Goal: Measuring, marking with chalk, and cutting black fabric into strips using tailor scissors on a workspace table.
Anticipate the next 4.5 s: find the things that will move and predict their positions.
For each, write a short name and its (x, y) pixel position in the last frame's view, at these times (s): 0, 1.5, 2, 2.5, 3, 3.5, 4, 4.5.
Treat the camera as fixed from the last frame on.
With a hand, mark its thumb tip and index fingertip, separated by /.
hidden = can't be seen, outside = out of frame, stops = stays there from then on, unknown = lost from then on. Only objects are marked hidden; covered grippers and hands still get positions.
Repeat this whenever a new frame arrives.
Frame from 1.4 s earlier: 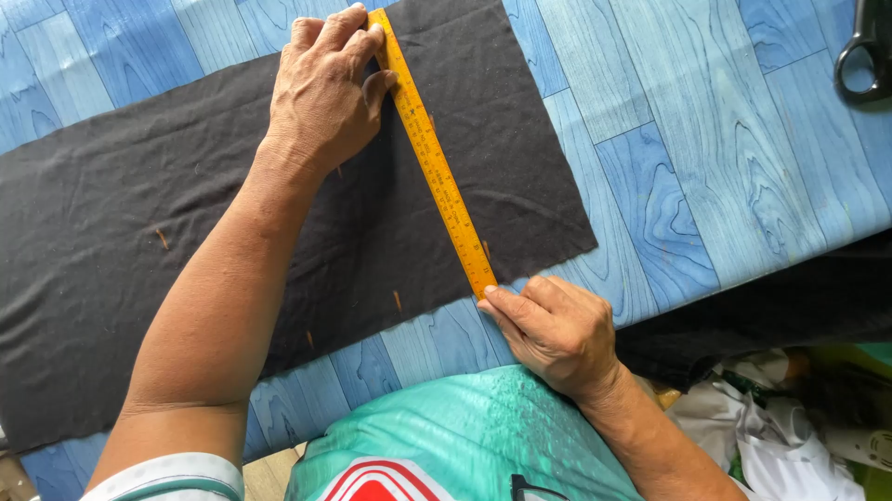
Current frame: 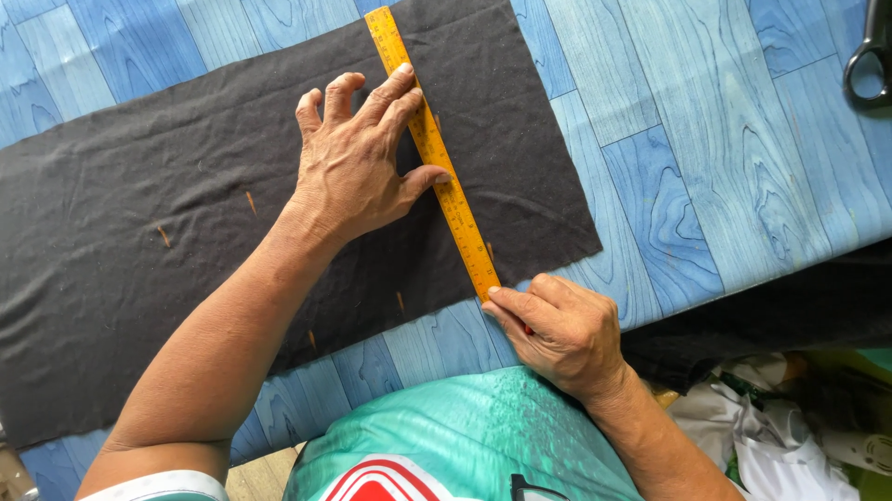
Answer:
orange oval tailor's chalk: (528, 330) (426, 118) (478, 272) (484, 185) (456, 178) (393, 27) (562, 137) (529, 337)
left hand: (446, 178)/(415, 97) (453, 187)/(415, 88) (455, 186)/(414, 87) (451, 184)/(414, 91) (454, 187)/(411, 84) (448, 187)/(408, 85) (397, 107)/(416, 68) (384, 28)/(389, 11)
right hand: (486, 299)/(495, 295) (428, 110)/(424, 110) (482, 275)/(480, 268) (485, 181)/(490, 169) (457, 176)/(457, 166) (396, 17)/(390, 12) (568, 102)/(537, 141) (489, 314)/(499, 288)

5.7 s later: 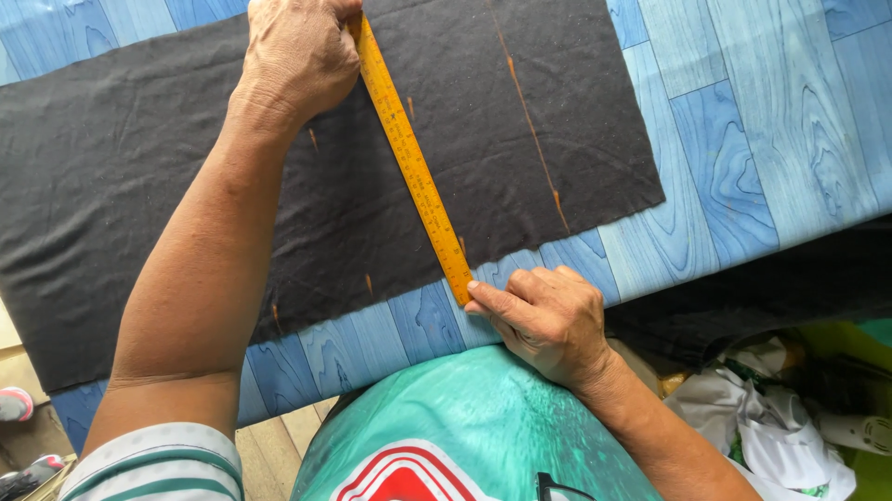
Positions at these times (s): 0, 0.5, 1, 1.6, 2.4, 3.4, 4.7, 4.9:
orange oval tailor's chalk: hidden hidden hidden hidden hidden hidden (533, 279) (533, 242)
left hand: (345, 36)/(359, 47) (359, 34)/(373, 24) (353, 38)/(372, 14) (339, 30)/outside (317, 34)/outside (307, 20)/(340, 3) (424, 187)/(389, 95) (428, 198)/(389, 90)
right hand: (470, 303)/(474, 290) (467, 303)/(472, 292) (466, 305)/(470, 291) (460, 302)/(464, 288) (456, 308)/(464, 286) (460, 289)/(464, 273) (540, 288)/(512, 252) (530, 250)/(533, 243)

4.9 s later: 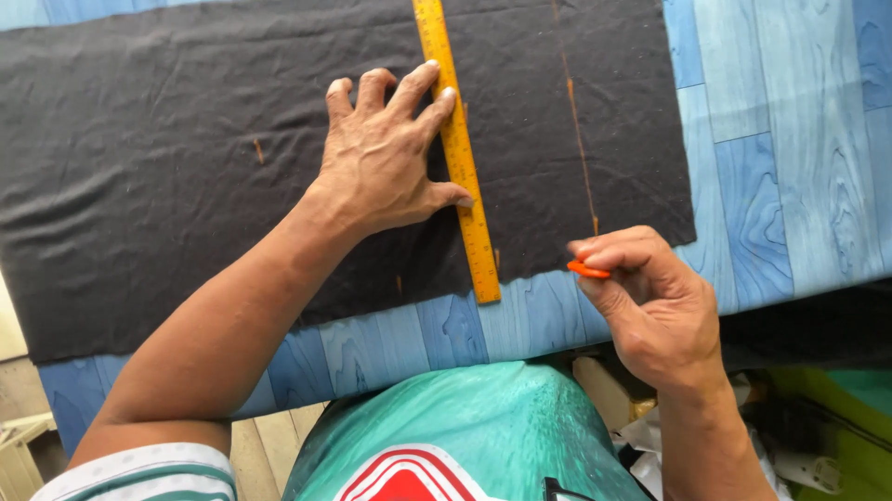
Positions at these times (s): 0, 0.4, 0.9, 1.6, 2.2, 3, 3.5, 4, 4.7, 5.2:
yellow ruler: (459, 149) (459, 155) (456, 145) (456, 150) (461, 169) (339, 196) (349, 176) stops
orange oval tailor's chalk: (590, 269) (512, 253) (490, 223) outside (517, 333) hidden hidden hidden hidden hidden
left hand: (471, 207)/(448, 94) (474, 204)/(445, 91) (472, 203)/(443, 90) (466, 174)/(443, 92) outside (306, 8)/(289, 7) (309, 2)/(296, 1) (310, 6)/(300, 7) (304, 20)/(315, 12) (357, 166)/(352, 104)
right hand: (584, 276)/(590, 270) (513, 252)/(515, 237) (493, 213)/(492, 211) outside (478, 310)/(497, 295) (380, 375)/(388, 352) (382, 344)/(381, 328) (387, 340)/(381, 325) (386, 339)/(380, 322) (392, 339)/(390, 321)

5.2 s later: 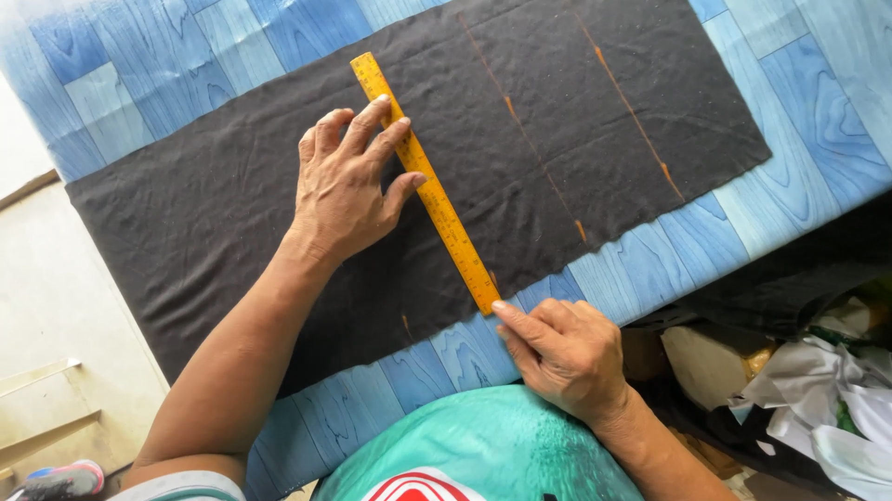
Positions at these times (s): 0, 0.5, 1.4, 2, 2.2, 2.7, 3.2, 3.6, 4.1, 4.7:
orange oval tailor's chalk: hidden hidden (506, 338) (513, 339) (515, 337) (515, 335) (516, 334) (529, 335) (523, 269) (478, 233)
left hand: (423, 179)/(405, 125) (431, 183)/(405, 121) (376, 126)/(366, 70) (360, 91)/(359, 57) (415, 153)/(378, 88) (428, 191)/(412, 133) (433, 200)/(413, 133) (434, 200)/(414, 133) (451, 217)/(406, 124) (453, 216)/(404, 125)
right hand: (502, 323)/(497, 306) (502, 330)/(500, 310) (508, 336)/(500, 335) (515, 337)/(507, 340) (513, 336)/(508, 338) (515, 334)/(506, 336) (516, 334)/(507, 336) (525, 337)/(520, 332) (525, 276)/(525, 246) (479, 229)/(474, 214)

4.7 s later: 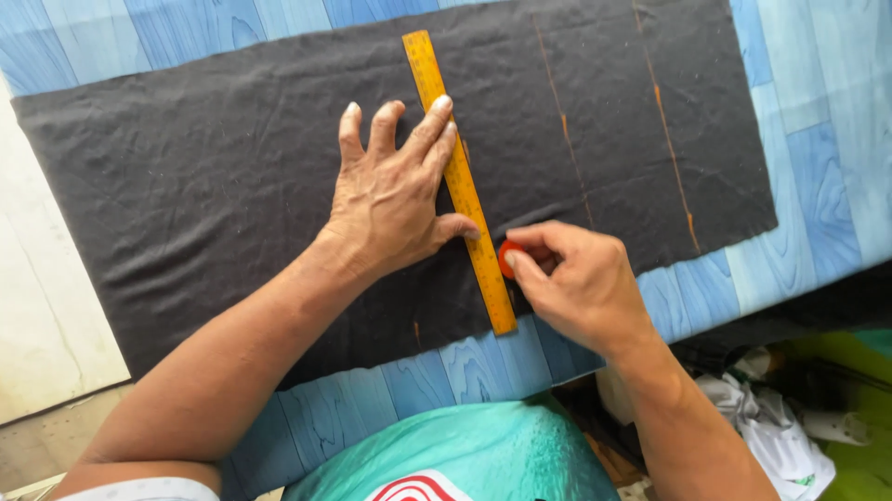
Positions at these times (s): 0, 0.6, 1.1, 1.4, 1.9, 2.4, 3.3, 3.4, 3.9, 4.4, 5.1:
yellow ruler: (461, 184) (457, 201) (533, 264) (535, 316) (336, 234) (330, 308) (338, 308) (340, 309) (345, 315) (345, 322) (320, 261)
orange oval tailor's chalk: (509, 259) outside (531, 356) hidden hidden hidden hidden hidden hidden hidden (440, 355)
left hand: (478, 232)/(446, 126) (459, 215)/(443, 124) (406, 48)/outside (434, 19)/(439, 0) (292, 30)/(252, 25) (303, 31)/(275, 27) (310, 45)/(297, 26) (313, 48)/(299, 26) (288, 44)/(303, 29) (357, 219)/(331, 149) (370, 250)/(332, 140)
right hand: (512, 255)/(507, 237) outside (502, 349)/(509, 326) (502, 376)/(520, 340) (401, 426)/(407, 413) (390, 413)/(397, 385) (387, 406)/(398, 378) (388, 405)/(399, 377) (390, 407)/(401, 380) (394, 411)/(397, 377) (439, 368)/(454, 325)

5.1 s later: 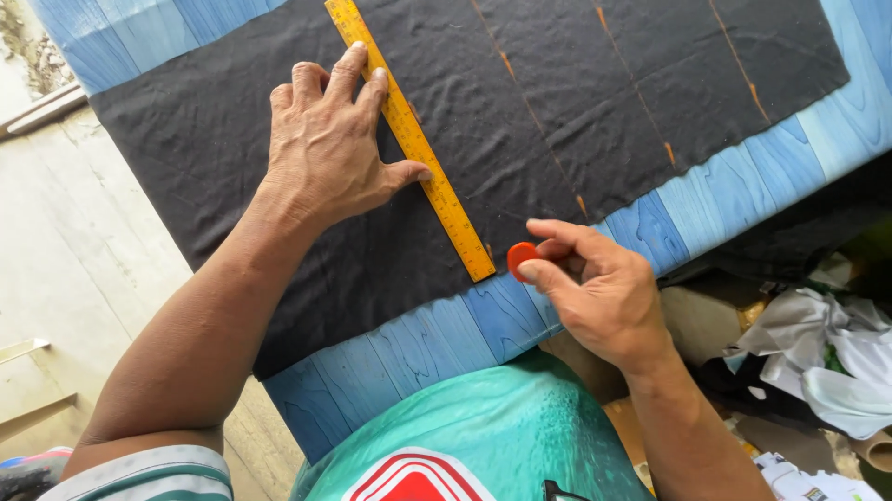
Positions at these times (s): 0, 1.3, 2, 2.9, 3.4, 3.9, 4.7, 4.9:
yellow ruler: (411, 139) (398, 123) (496, 128) outside outside stops
orange oval tailor's chalk: (523, 260) outside outside outside stops
black-handled tailor scissors: outside outside outside outside outside (819, 283) (766, 235) (759, 235)
left hand: (432, 176)/(378, 72) (431, 179)/(378, 61) (476, 274)/(512, 271) outside outside (735, 146)/(739, 116) (718, 151)/(730, 107) (717, 151)/(729, 108)
right hand: (526, 269)/(532, 226) outside outside outside outside outside/(849, 362) (840, 317)/(795, 306) (828, 316)/(787, 305)

